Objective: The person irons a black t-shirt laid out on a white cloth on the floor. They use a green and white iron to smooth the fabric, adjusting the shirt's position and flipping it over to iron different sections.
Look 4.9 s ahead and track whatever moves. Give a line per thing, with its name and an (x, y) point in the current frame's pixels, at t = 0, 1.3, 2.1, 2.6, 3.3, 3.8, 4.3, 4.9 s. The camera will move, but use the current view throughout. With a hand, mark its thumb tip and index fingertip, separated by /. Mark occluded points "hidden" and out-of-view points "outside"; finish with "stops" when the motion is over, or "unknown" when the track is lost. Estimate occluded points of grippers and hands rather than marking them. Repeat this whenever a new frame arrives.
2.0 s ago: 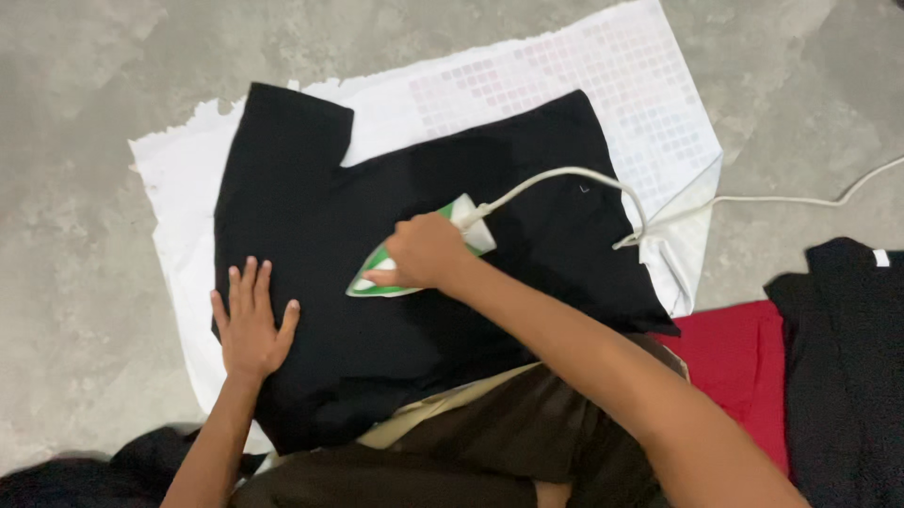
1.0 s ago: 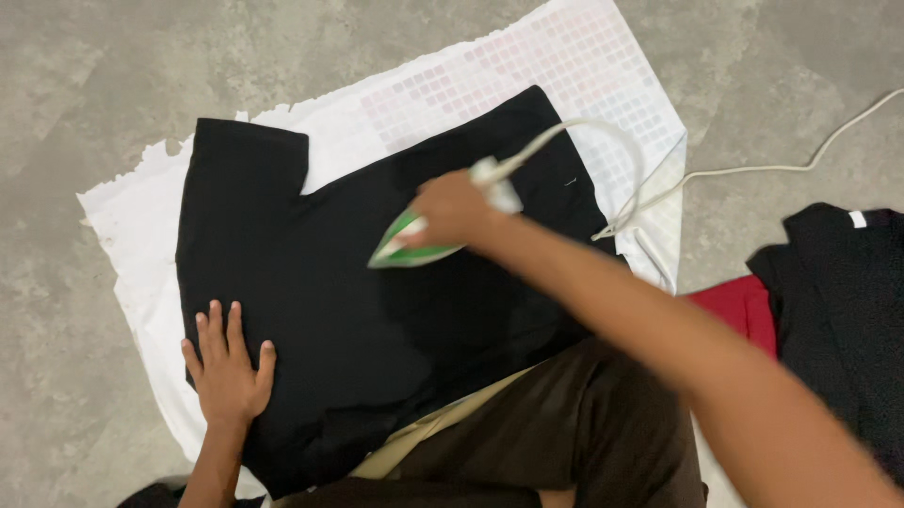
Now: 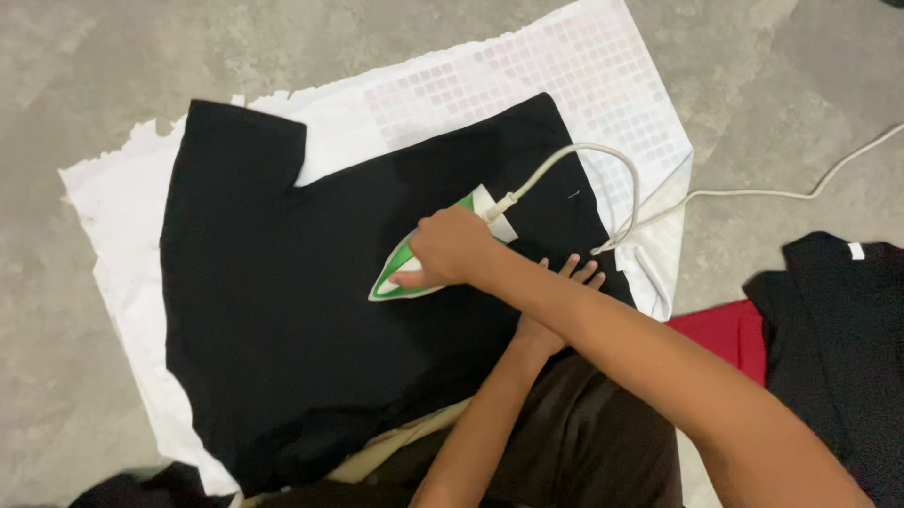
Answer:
green and white iron: (441, 253) (529, 152) (312, 240) (276, 278) (278, 286) (523, 200) (404, 278) (411, 251)
left hand: (596, 322)/(598, 289) (283, 373)/(206, 291) (282, 375)/(196, 295) (248, 365)/(129, 307) (250, 376)/(147, 305) (251, 371)/(152, 301) (297, 369)/(216, 287) (300, 370)/(219, 286)
right hand: (399, 273)/(441, 253) (481, 149)/(530, 136) (256, 262)/(305, 224) (218, 311)/(269, 266) (222, 315)/(260, 278) (486, 213)/(530, 198) (364, 308)/(403, 277) (367, 275)/(404, 248)

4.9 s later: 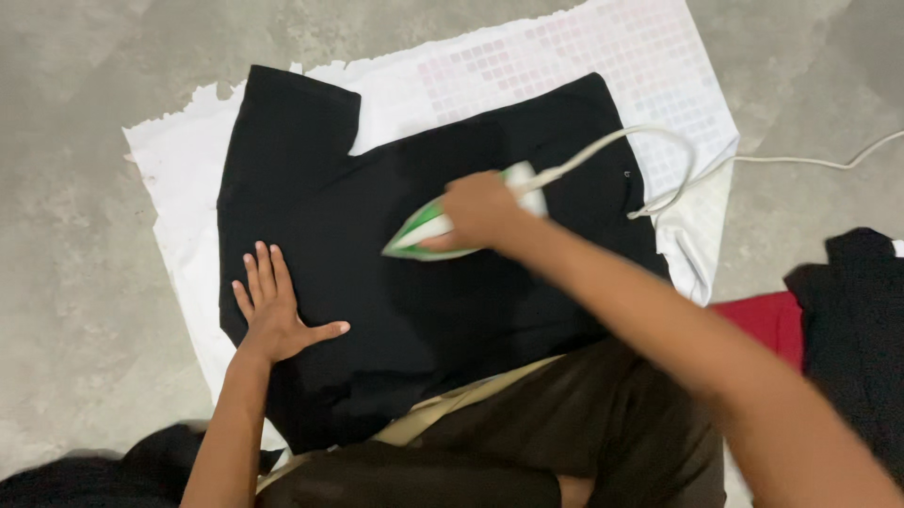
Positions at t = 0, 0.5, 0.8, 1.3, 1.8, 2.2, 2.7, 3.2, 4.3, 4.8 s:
green and white iron: (465, 220) (568, 125) (514, 149) (353, 228) (325, 237) (444, 224) (523, 205) (337, 240) (498, 175) (351, 238)
left hand: (350, 330)/(277, 245) (350, 332)/(276, 246) (351, 332)/(276, 245) (302, 306)/(219, 252) (303, 319)/(204, 255) (308, 320)/(239, 251) (308, 318)/(247, 251) (306, 321)/(217, 253) stops
right hand: (422, 240)/(457, 218) (527, 130)/(574, 113) (473, 162)/(516, 144) (297, 255)/(343, 215) (263, 257)/(313, 223) (403, 243)/(437, 216) (486, 230)/(525, 206) (286, 263)/(333, 228) (455, 193)/(494, 167) (304, 260)/(341, 230)

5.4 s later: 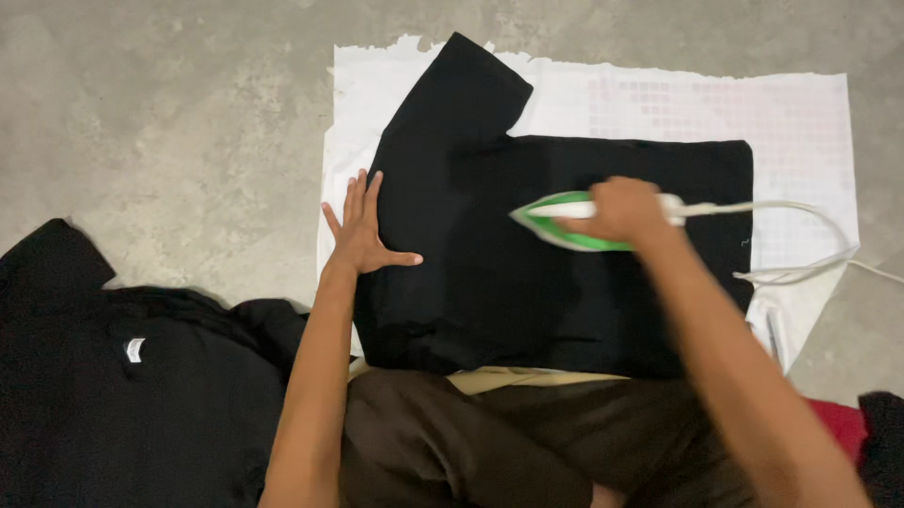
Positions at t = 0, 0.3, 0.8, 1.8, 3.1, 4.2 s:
green and white iron: (595, 220) (469, 223) (707, 249) (660, 215) (704, 215) (666, 210)
left hand: (423, 265)/(375, 174) (420, 268)/(386, 176) (420, 270)/(387, 179) (419, 267)/(376, 177) (411, 251)/(373, 180) (411, 250)/(369, 177)
right hand: (558, 221)/(598, 215) (428, 229)/(461, 214) (672, 250)/(711, 249) (622, 215)/(662, 216) (668, 206)/(703, 213) (628, 200)/(666, 204)

